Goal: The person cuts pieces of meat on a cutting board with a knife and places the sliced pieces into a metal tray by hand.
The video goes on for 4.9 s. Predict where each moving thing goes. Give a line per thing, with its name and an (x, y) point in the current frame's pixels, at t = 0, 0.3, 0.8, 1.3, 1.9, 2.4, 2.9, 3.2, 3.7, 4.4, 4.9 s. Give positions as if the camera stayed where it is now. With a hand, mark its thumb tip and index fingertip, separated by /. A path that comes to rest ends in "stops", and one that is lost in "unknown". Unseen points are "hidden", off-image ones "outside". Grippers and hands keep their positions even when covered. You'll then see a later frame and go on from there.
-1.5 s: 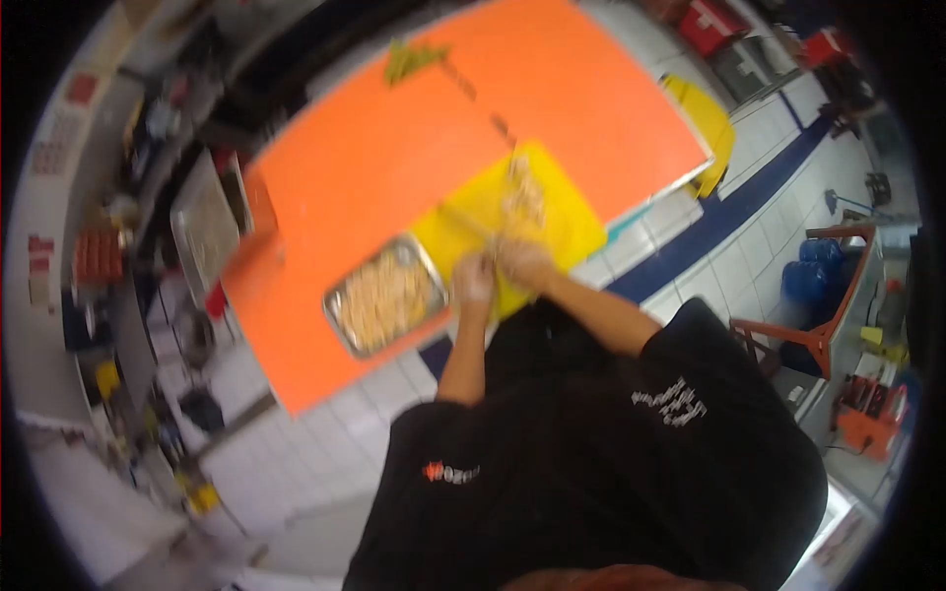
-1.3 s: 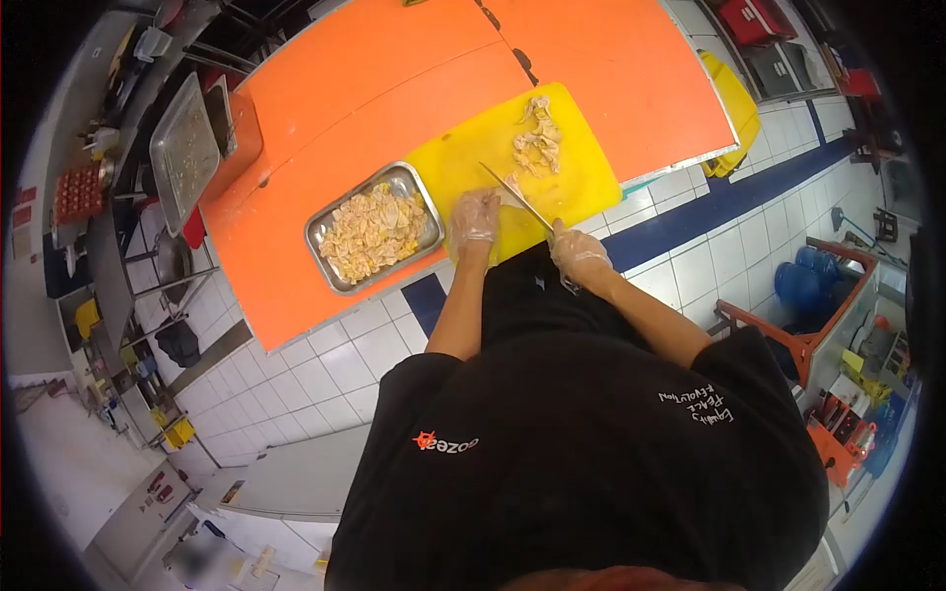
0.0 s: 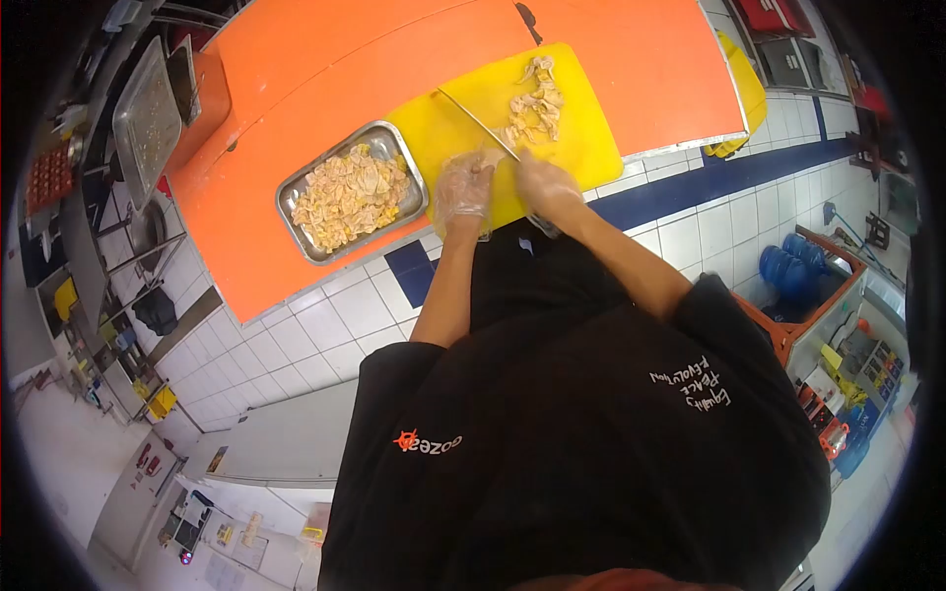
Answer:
kitchen knife: (494, 136) (542, 184) (466, 146) (470, 148) (535, 181) (517, 185) (497, 177) (455, 142) (481, 151) (582, 156) (575, 159)
strip of raw meat: (491, 157) (490, 157) (472, 158) (474, 171) (476, 172) (473, 156) (466, 167) (463, 171) hidden hidden hidden
left hand: (489, 171)/(476, 154) (487, 168)/(472, 154) (475, 178)/(474, 179) (478, 178)/(476, 176) (473, 167)/(460, 166) (471, 165)/(456, 168) (470, 172)/(467, 171) (472, 171)/(467, 174) (482, 182)/(476, 182) (450, 152)/(451, 139) (523, 124)/(511, 93)
right hand: (524, 176)/(527, 162) (559, 211)/(569, 214) (499, 184)/(499, 170) (501, 189)/(507, 176) (551, 211)/(564, 213) (537, 213)/(547, 213) (531, 212)/(535, 206) (489, 172)/(492, 164) (509, 179)/(516, 171) (596, 191)/(604, 192) (592, 198)/(598, 203)

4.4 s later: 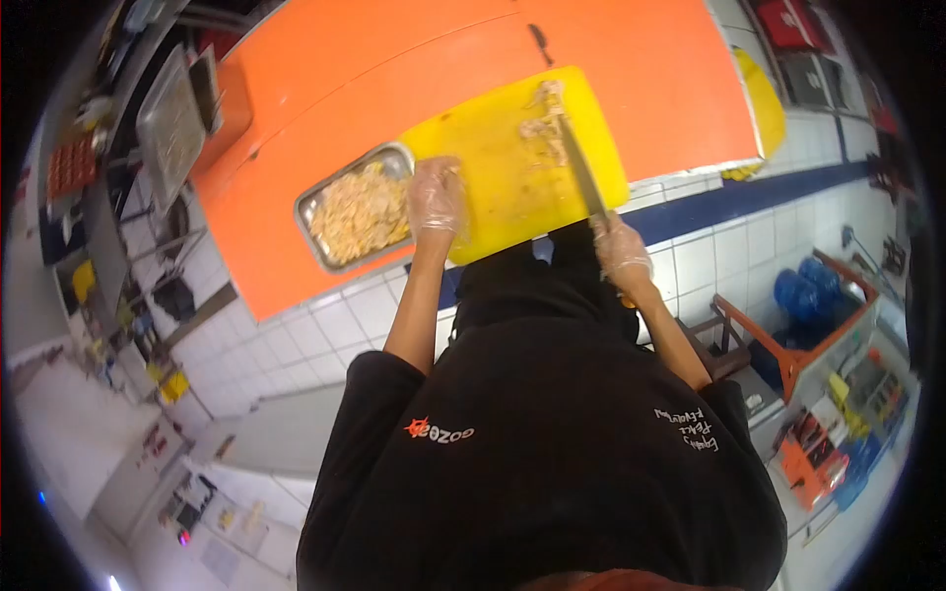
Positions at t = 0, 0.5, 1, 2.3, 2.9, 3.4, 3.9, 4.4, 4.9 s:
kitchen knife: (587, 183) (580, 186) (594, 178) (563, 194) (587, 184) (585, 176) (544, 175) (503, 147) (530, 177)
strip of raw meat: hidden (536, 115) (529, 118) (505, 143) (501, 139) (528, 158) (513, 165) (498, 158) (501, 157)
left hand: (456, 178)/(458, 165) (529, 150)/(519, 119) (509, 129)/(509, 122) (489, 160)/(483, 155) (498, 143)/(490, 140) (525, 160)/(518, 146) (497, 161)/(489, 148) (508, 176)/(507, 170) (509, 175)/(504, 174)
right hand: (598, 219)/(607, 219) (594, 226)/(601, 231) (605, 217)/(609, 217) (586, 239)/(592, 223) (599, 224)/(603, 221) (600, 215)/(606, 217) (567, 214)/(575, 217) (532, 185)/(536, 180) (548, 212)/(554, 202)

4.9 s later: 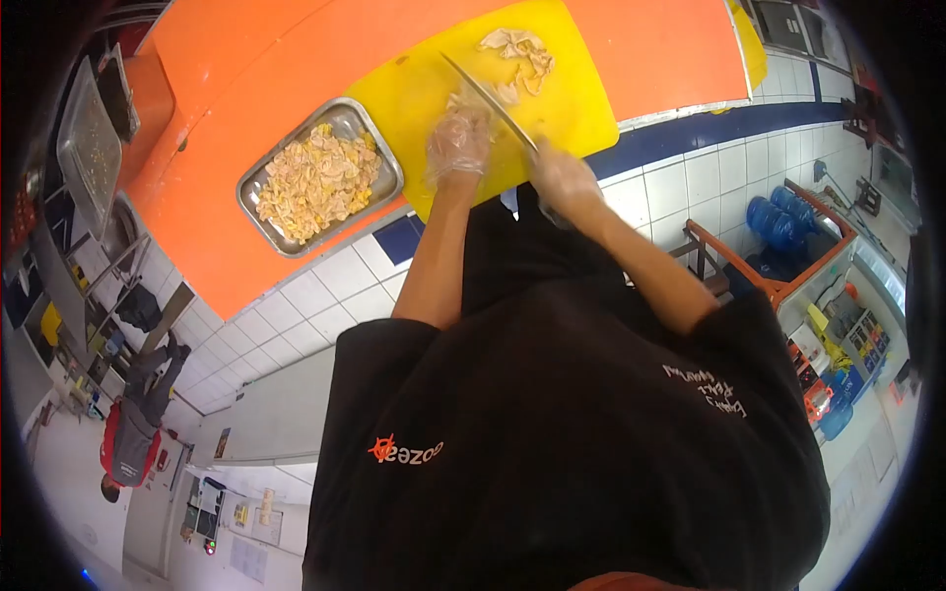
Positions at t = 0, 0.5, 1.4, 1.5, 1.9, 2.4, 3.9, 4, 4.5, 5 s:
kitchen knife: (507, 120) (513, 124) (526, 140) (503, 114) (517, 129) (534, 109) (541, 108) (531, 120) (529, 120) (448, 87)
strip of raw meat: (473, 100) (476, 103) (481, 109) (479, 103) (490, 116) (482, 95) (457, 143) (459, 148) (473, 121) (472, 122)
left hand: (483, 120)/(477, 119) (483, 119)/(479, 119) (478, 115)/(464, 105) (478, 114)/(460, 99) (477, 104)/(463, 112) (482, 92)/(452, 98) (439, 171)/(414, 186) (445, 177)/(423, 194) (476, 131)/(469, 123) (477, 133)/(472, 129)
right hand: (532, 158)/(536, 146) (536, 160)/(547, 160) (554, 178)/(563, 178) (533, 157)/(538, 149) (539, 168)/(544, 158) (561, 150)/(565, 149) (561, 149)/(567, 146) (555, 160)/(562, 160) (556, 152)/(564, 152) (494, 130)/(496, 123)

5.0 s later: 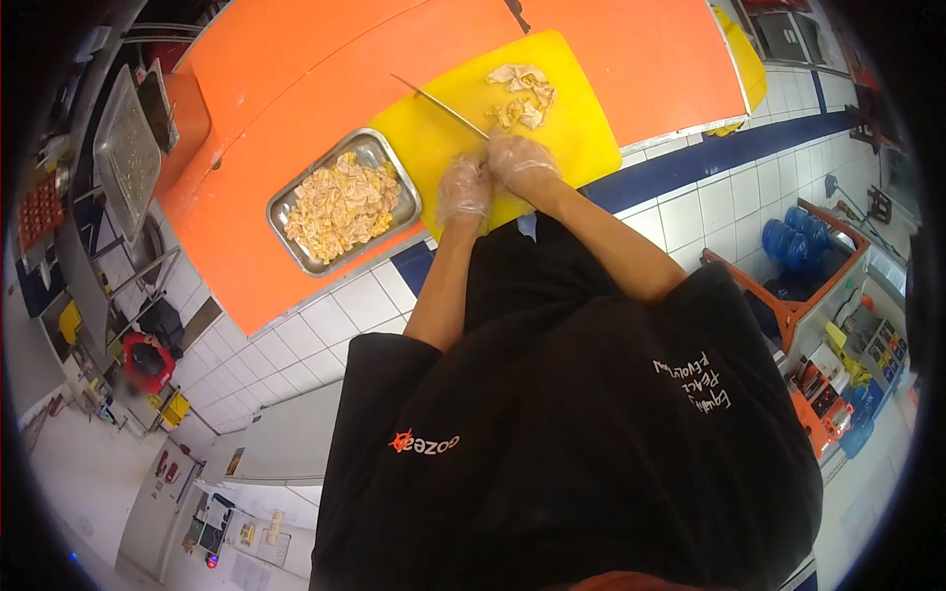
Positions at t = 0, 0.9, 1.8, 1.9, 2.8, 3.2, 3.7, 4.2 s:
kitchen knife: (461, 120) (532, 170) (572, 157) (575, 154) (548, 138) (563, 155) (533, 158) (538, 143)
strip of raw meat: hidden hidden (510, 145) (505, 140) (497, 129) (494, 119) (480, 130) (478, 133)
left hand: (488, 163)/(484, 159) (480, 138)/(470, 134) (500, 123)/(486, 127) (489, 131)/(478, 130) (481, 149)/(476, 134) (480, 120)/(473, 119) (459, 100)/(445, 112) (464, 143)/(450, 141)
right hand: (503, 159)/(506, 153) (552, 201)/(558, 199) (593, 193)/(586, 190) (596, 194)/(589, 191) (575, 171)/(581, 172) (584, 189)/(591, 192) (562, 184)/(570, 185) (566, 177)/(572, 172)

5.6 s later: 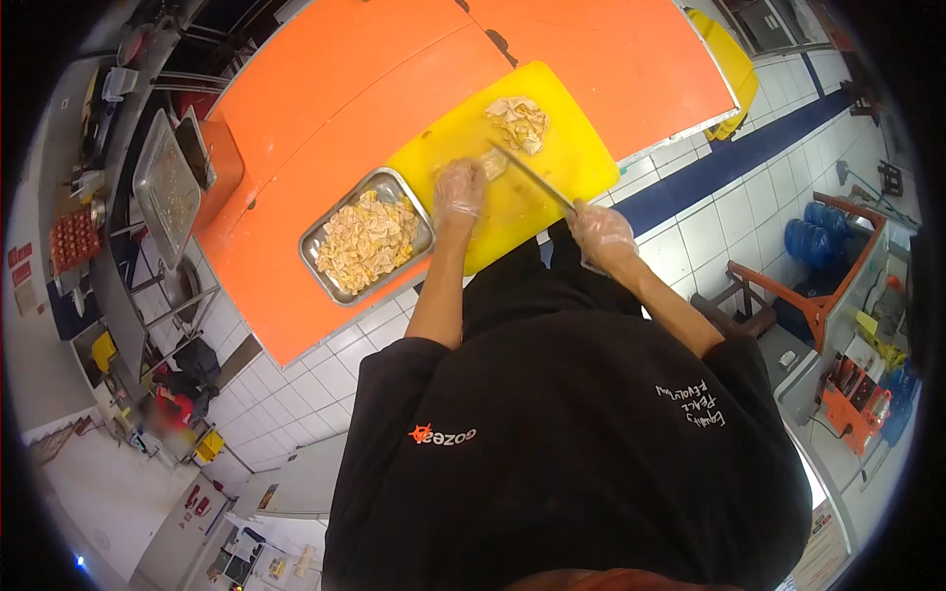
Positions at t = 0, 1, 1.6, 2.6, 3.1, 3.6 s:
kitchen knife: (547, 189) (544, 186) (547, 189) (509, 179) (538, 201) (501, 193)
strip of raw meat: (489, 164) (478, 166) (485, 169) (475, 158) (480, 170) (467, 180)
left hand: (478, 173)/(476, 169) (492, 171)/(474, 148) (475, 168)/(463, 172) (481, 178)/(479, 175) (480, 176)/(477, 173) (473, 193)/(469, 188)
right hand: (568, 217)/(578, 219) (566, 214)/(578, 215) (569, 218)/(578, 221) (546, 211)/(548, 202) (557, 225)/(570, 222) (533, 222)/(540, 211)

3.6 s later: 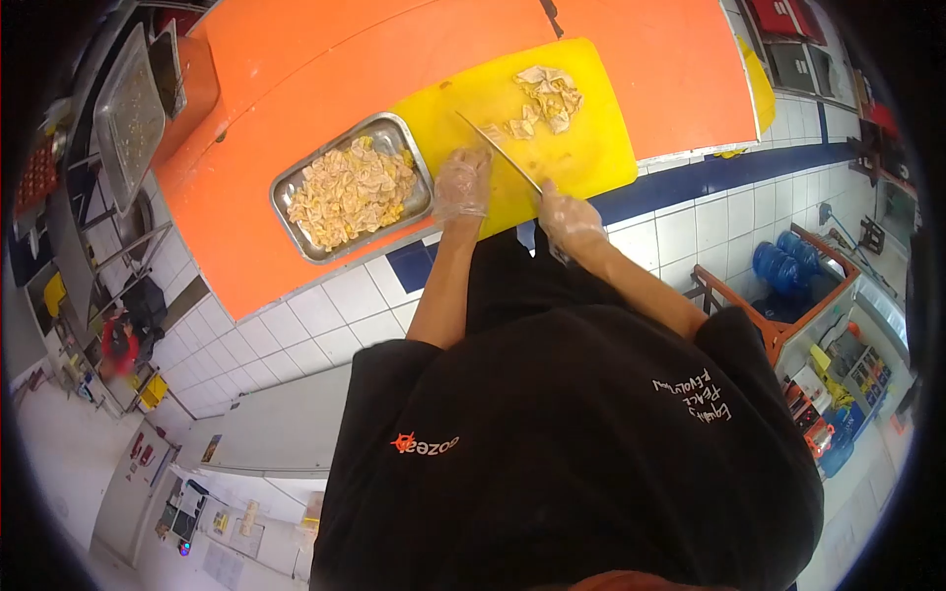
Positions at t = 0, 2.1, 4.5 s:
kitchen knife: (514, 165) (535, 163) (559, 135)
left hand: (486, 160)/(482, 154) (475, 161)/(469, 160) (488, 151)/(439, 126)
right hand: (544, 204)/(551, 193) (559, 206)/(565, 204) (590, 166)/(591, 153)

